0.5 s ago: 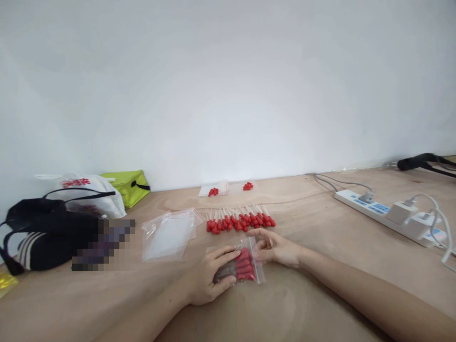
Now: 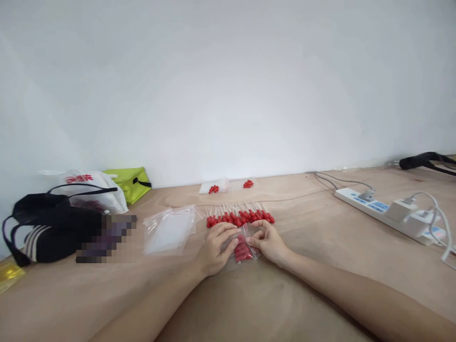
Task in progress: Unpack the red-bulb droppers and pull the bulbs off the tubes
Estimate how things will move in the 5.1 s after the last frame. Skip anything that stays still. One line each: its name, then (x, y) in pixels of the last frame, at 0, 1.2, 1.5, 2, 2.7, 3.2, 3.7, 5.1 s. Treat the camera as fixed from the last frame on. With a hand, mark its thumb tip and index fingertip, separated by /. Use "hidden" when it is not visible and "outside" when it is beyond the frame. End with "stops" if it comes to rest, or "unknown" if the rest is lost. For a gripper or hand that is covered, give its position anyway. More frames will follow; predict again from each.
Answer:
clear zip bag: (234, 249) (234, 253) (232, 253) (228, 257) (226, 260) (233, 254) (233, 252) (233, 249)
left hand: (235, 240)/(243, 233) (243, 236)/(244, 243) (235, 235)/(243, 242) (241, 239)/(248, 243) (241, 240)/(243, 244) (226, 267)/(231, 243) (225, 260)/(232, 242) (224, 256)/(229, 242)
right hand: (244, 240)/(253, 227) (245, 238)/(251, 229) (245, 239)/(247, 243) (251, 245)/(250, 249) (253, 249)/(256, 252) (254, 245)/(248, 249) (250, 253)/(243, 237) (260, 248)/(258, 244)

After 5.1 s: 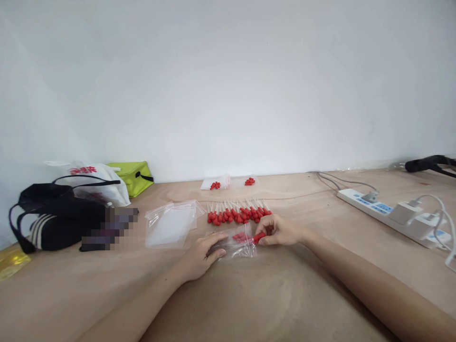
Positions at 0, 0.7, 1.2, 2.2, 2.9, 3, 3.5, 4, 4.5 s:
small bunch of red-bulb droppers: (256, 237) (240, 200) (247, 213) hidden hidden hidden hidden hidden hidden
small bunch of red-bulb droppers: hidden hidden hidden (249, 242) (274, 191) (271, 200) (270, 212) hidden hidden
red-bulb dropper: hidden hidden hidden hidden (235, 242) (235, 242) (235, 242) (238, 244) (261, 211)
left hand: (224, 251)/(229, 237) (224, 253)/(232, 240) (225, 253)/(232, 240) (225, 255)/(232, 240) (225, 254)/(231, 239) (225, 254)/(231, 239) (225, 254)/(231, 240) (227, 261)/(232, 239) (225, 259)/(231, 241)
right hand: (260, 245)/(258, 241) (241, 204)/(235, 201) (246, 218)/(245, 218) (253, 249)/(255, 247) (278, 194)/(278, 192) (272, 202)/(268, 200) (269, 207)/(266, 207) (242, 247)/(247, 246) (272, 203)/(271, 203)

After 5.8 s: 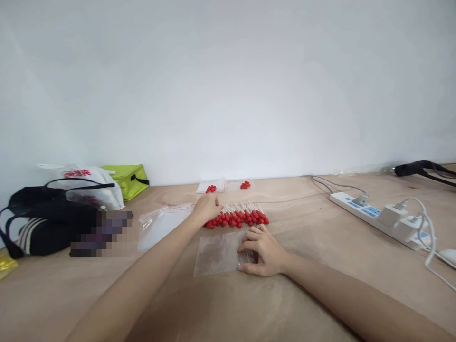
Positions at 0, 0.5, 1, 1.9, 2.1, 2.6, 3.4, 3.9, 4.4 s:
clear zip bag: (221, 254) (223, 255) (202, 246) (164, 229) stops
red dropper bulb: hidden hidden hidden (204, 223) (204, 223) (205, 222) (217, 230) (221, 235) (222, 244)
clear dropper tube: hidden hidden hidden (203, 212) (203, 212) (205, 211) (232, 228) (235, 235) (233, 242)
left hand: (223, 209)/(221, 210) (224, 252)/(220, 238) unknown
right hand: (240, 273)/(239, 255) (241, 266)/(238, 251) (242, 261)/(239, 252) (243, 259)/(235, 244) (243, 257)/(236, 245) (243, 257)/(236, 245) (240, 254)/(236, 226) (236, 236)/(234, 235) (237, 242)/(238, 246)

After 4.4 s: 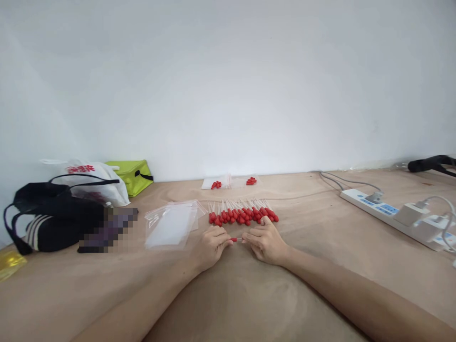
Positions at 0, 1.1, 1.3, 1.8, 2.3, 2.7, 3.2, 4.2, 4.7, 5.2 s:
red dropper bulb: (231, 241) (207, 229) (207, 229) hidden hidden hidden hidden hidden (206, 229) (206, 229)
red dropper bulb: hidden (212, 218) (212, 218) (213, 221) (224, 230) (229, 235) (232, 240) (229, 241) (199, 220) (202, 223)
clear dropper tube: hidden hidden hidden (211, 211) (239, 227) (245, 238) (245, 241) (243, 243) (246, 230) (239, 240)
left hand: (232, 239)/(230, 246) (213, 233)/(210, 227) (214, 232)/(211, 224) (218, 220)/(215, 222) (221, 233)/(222, 230) (229, 240)/(231, 232) (231, 239)/(227, 243) (223, 237)/(222, 244) (201, 221)/(202, 216) (210, 221)/(208, 219)
right hand: (246, 239)/(246, 243) (231, 249)/(237, 239) (235, 244)/(237, 234) (250, 230)/(248, 229) (243, 238)/(241, 220) (243, 236)/(242, 236) (245, 239)/(244, 243) (247, 241)/(248, 246) (253, 233)/(245, 230) (231, 242)/(235, 234)

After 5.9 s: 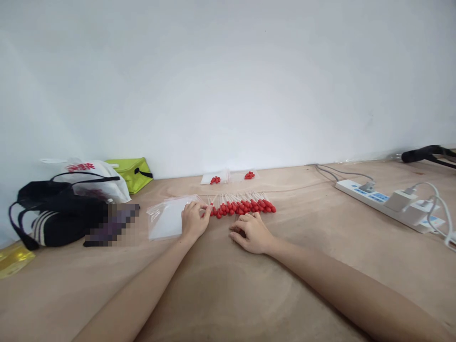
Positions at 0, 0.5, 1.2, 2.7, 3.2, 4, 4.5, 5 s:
red dropper bulb: (209, 211) (212, 221) (224, 230) (199, 230) (197, 217) stops
clear dropper tube: (213, 200) (228, 211) (238, 228) (256, 220) (239, 225) (237, 230) stops
red dropper bulb: hidden hidden hidden hidden hidden hidden (246, 207) (253, 214)
clear dropper tube: hidden hidden hidden hidden hidden hidden (242, 199) (236, 212)
left hand: (209, 207)/(207, 211) (211, 224)/(211, 223) (228, 234)/(228, 232) (202, 230)/(202, 232) (206, 216)/(202, 216) (228, 235)/(227, 236) (226, 236)/(227, 233) (225, 232)/(224, 220)
right hand: (232, 235)/(231, 231) (245, 222)/(244, 214) (244, 226)/(244, 228) (268, 228)/(264, 229) (243, 228)/(241, 232) (248, 211)/(248, 210) (243, 204)/(244, 207) (261, 215)/(258, 217)

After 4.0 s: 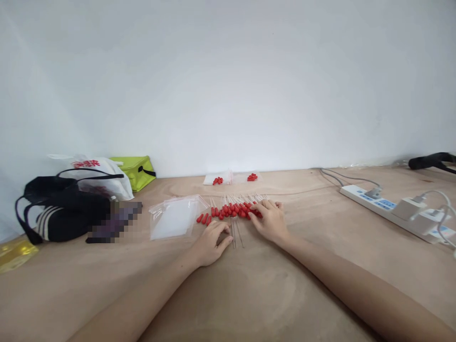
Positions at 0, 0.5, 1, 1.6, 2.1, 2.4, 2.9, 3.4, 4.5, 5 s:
red dropper bulb: hidden (249, 210) (256, 217) (244, 240) (242, 242) (241, 245) (242, 246) (267, 219) hidden hidden
clear dropper tube: hidden (245, 201) (239, 214) (230, 240) (230, 243) (229, 244) (231, 245) (225, 224) (234, 236) (234, 236)
left hand: (230, 238)/(229, 239) (228, 238)/(229, 236) (227, 234)/(227, 222) (231, 239)/(230, 242) (230, 243)/(230, 244) (228, 243)/(228, 247) (225, 242)/(225, 247) (217, 231)/(227, 222) (227, 245)/(235, 228) (231, 244)/(238, 227)
right hand: (251, 214)/(251, 213) (245, 206)/(246, 209) (264, 219)/(260, 221) (242, 244)/(243, 238) (242, 245)/(240, 240) (243, 244)/(245, 244) (250, 244)/(252, 247) (273, 223)/(266, 216) (258, 208)/(259, 209) (249, 200)/(251, 204)

